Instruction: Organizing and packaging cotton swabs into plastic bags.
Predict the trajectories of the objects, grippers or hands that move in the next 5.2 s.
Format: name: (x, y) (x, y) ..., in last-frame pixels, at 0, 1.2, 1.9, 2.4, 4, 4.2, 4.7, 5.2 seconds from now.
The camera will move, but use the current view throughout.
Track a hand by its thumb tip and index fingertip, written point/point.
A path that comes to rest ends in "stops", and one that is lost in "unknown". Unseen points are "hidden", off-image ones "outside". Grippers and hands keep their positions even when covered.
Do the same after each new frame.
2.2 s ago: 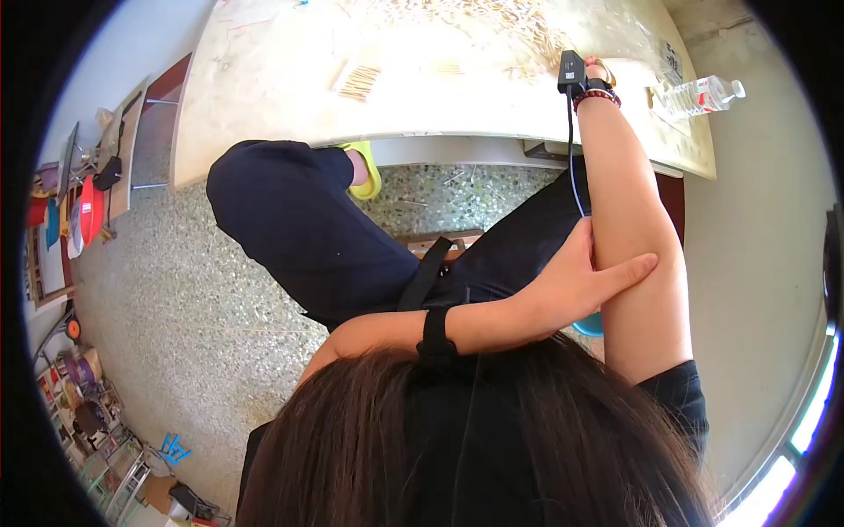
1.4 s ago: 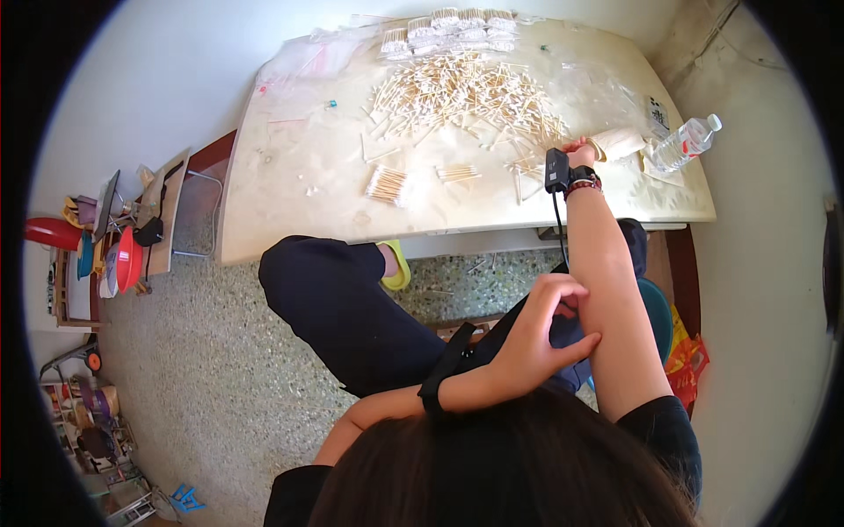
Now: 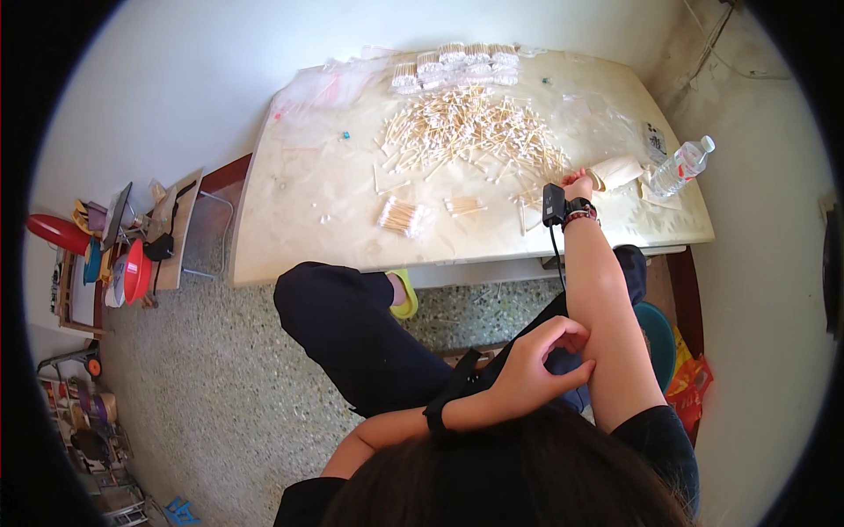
small bunch of cotton swabs: (464, 206) (464, 206) (464, 206) (464, 206) (485, 211) (481, 215) stops
left hand: (590, 368)/(584, 336) (452, 157)/(458, 165) (423, 141)/(430, 148) (433, 168)/(420, 150) (473, 223)/(483, 202) (470, 224)/(483, 200) (470, 224)/(467, 195) (484, 243)/(469, 204)
right hand: (581, 176)/(581, 166) (456, 105)/(497, 85) (497, 72)/(495, 77) (479, 126)/(474, 137) (532, 220)/(549, 194) (536, 214)/(543, 188) (521, 203)/(511, 195) (494, 231)/(483, 206)

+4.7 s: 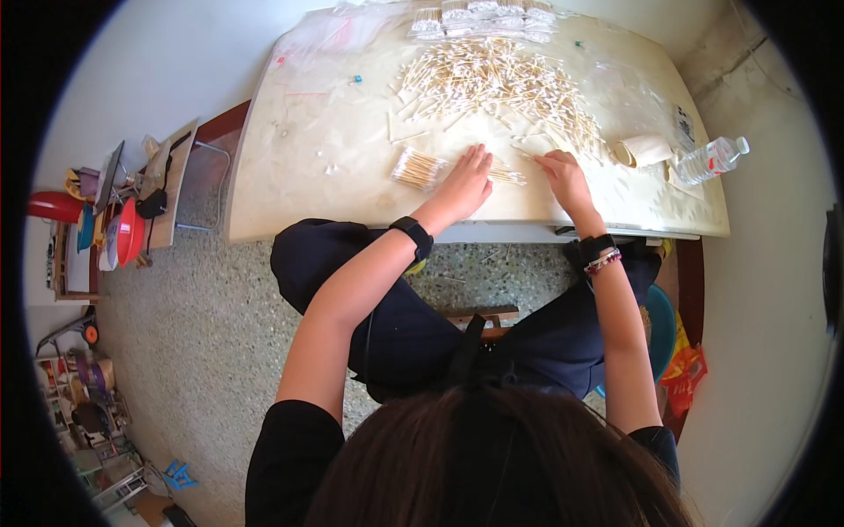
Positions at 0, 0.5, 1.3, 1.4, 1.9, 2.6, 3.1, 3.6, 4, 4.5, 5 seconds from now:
left hand: (491, 183)/(489, 152) (504, 204)/(491, 162) (499, 200)/(489, 154) (492, 191)/(477, 146) (488, 211)/(478, 167) (486, 217)/(477, 174) (484, 222)/(475, 179) (485, 205)/(479, 168) (486, 202)/(478, 175) (498, 204)/(496, 173) (504, 205)/(499, 169)
right hand: (547, 168)/(537, 157) (517, 194)/(508, 166) (507, 196)/(512, 165) (517, 194)/(527, 159) unknown

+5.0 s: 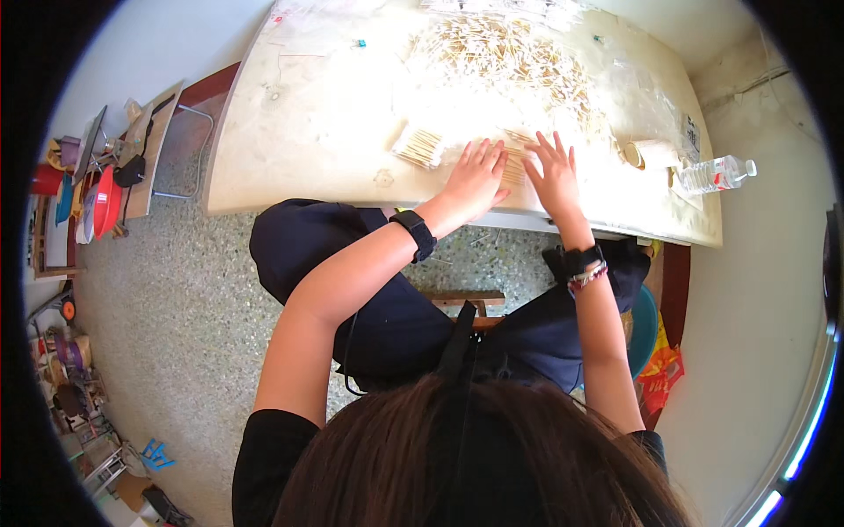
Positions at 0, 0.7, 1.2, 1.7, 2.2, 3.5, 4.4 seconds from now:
small bunch of cotton swabs: (514, 166) (515, 171) (509, 166) (507, 167) (507, 170) (508, 171) (499, 180)
left hand: (505, 191)/(503, 153) (501, 191)/(503, 155) (497, 160)/(493, 138) (491, 138)/(495, 128) (491, 138)/(502, 131) (496, 188)/(502, 156) (489, 190)/(496, 181)
right hand: (523, 162)/(528, 148) (554, 112)/(554, 108) (519, 153)/(514, 146) (542, 146)/(539, 131) (537, 155)/(542, 139) (508, 178)/(522, 134) (510, 189)/(505, 177)

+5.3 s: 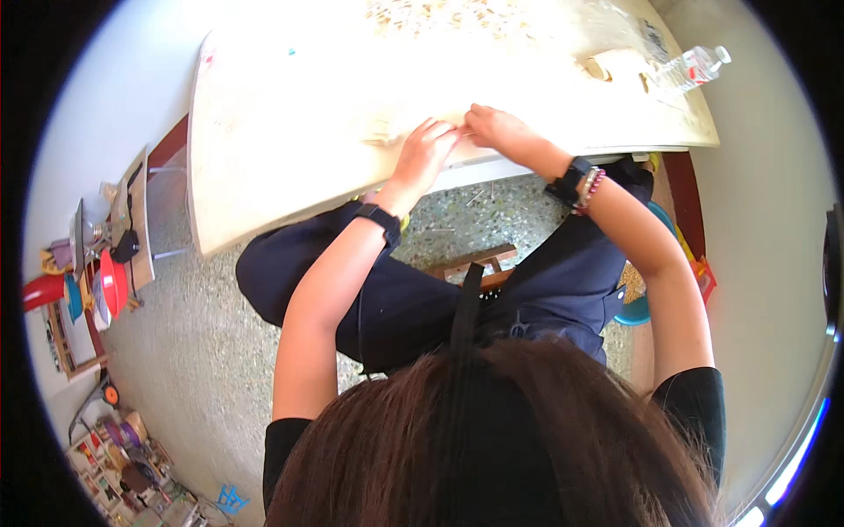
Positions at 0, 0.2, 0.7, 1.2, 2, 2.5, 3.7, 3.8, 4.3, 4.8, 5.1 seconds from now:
small bunch of cotton swabs: (463, 130) (448, 136) (450, 153) (455, 154) (481, 148) (470, 142) (480, 134) (480, 135) (481, 140) stops
clear plastic bag of cotton swabs: (378, 129) (378, 129) (378, 129) (378, 129) (378, 129) (378, 129) (454, 139) (455, 138) (454, 146) stops
left hand: (455, 144)/(461, 136) (443, 145)/(449, 134) (448, 145)/(447, 139) (452, 119)/(438, 141) (484, 119)/(466, 140) (464, 117)/(457, 147) (458, 133)/(456, 130) (464, 134)/(463, 131) (447, 142)/(447, 137) (454, 148)/(447, 144) (460, 147)/(462, 136)
right hand: (473, 141)/(470, 129) (455, 145)/(460, 136) (457, 147)/(455, 170) (464, 139)/(461, 173) (486, 134)/(486, 167) (475, 127)/(473, 151) (481, 121)/(486, 141) (482, 122)/(490, 142) stops

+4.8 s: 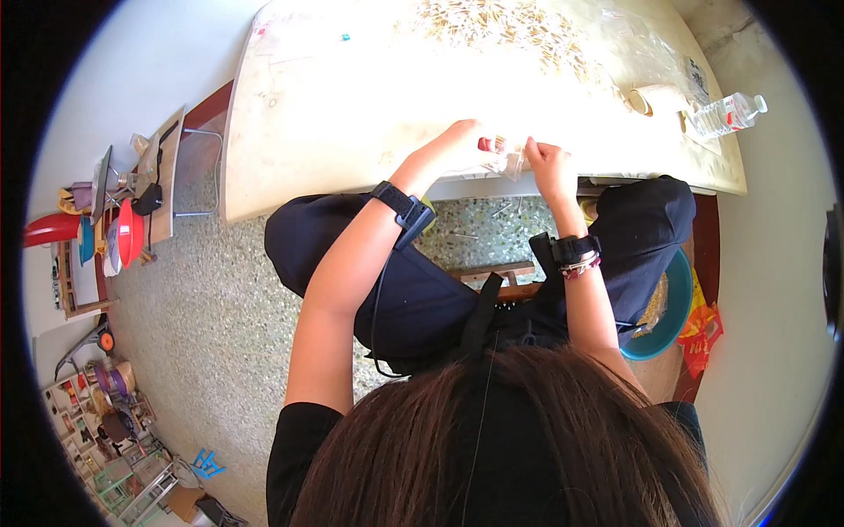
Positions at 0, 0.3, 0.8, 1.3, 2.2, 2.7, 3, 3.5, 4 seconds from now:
left hand: (493, 157)/(487, 152) (499, 156)/(502, 146) (504, 159)/(508, 140) (490, 161)/(496, 144) (476, 149)/(491, 141) (479, 146)/(486, 142) (477, 141)/(484, 138) (465, 147)/(473, 134) (467, 144)/(472, 133)
right hand: (527, 138)/(531, 157) (522, 140)/(527, 161) (511, 139)/(520, 121) (523, 155)/(523, 151) (514, 166)/(510, 139) (521, 157)/(529, 128) stops

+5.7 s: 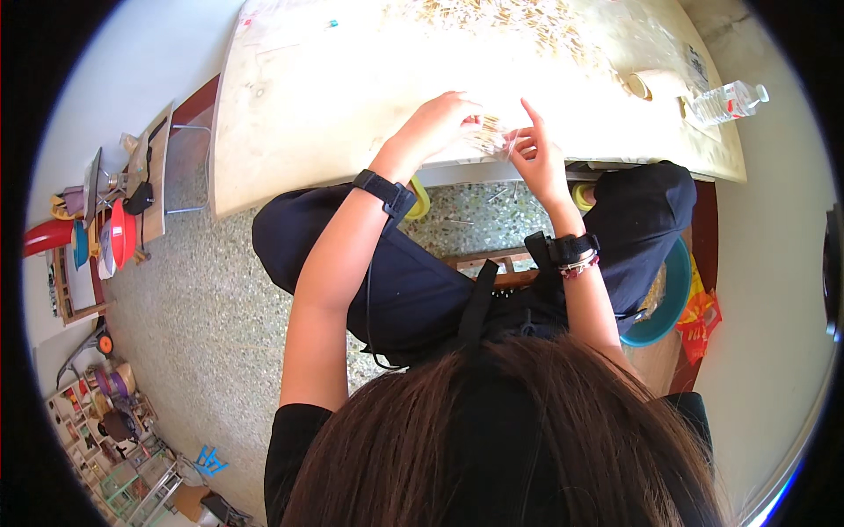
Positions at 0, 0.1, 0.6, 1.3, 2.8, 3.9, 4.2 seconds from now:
left hand: (478, 126)/(478, 114) (478, 126)/(478, 116) (472, 128)/(471, 122) (475, 130)/(473, 123) (479, 132)/(487, 115) (476, 129)/(489, 112) (480, 120)/(485, 97)
right hand: (513, 145)/(524, 102) (512, 144)/(525, 101) (525, 142)/(537, 102) (545, 146)/(553, 110) (531, 141)/(542, 99) (501, 128)/(524, 96) (521, 133)/(526, 106)

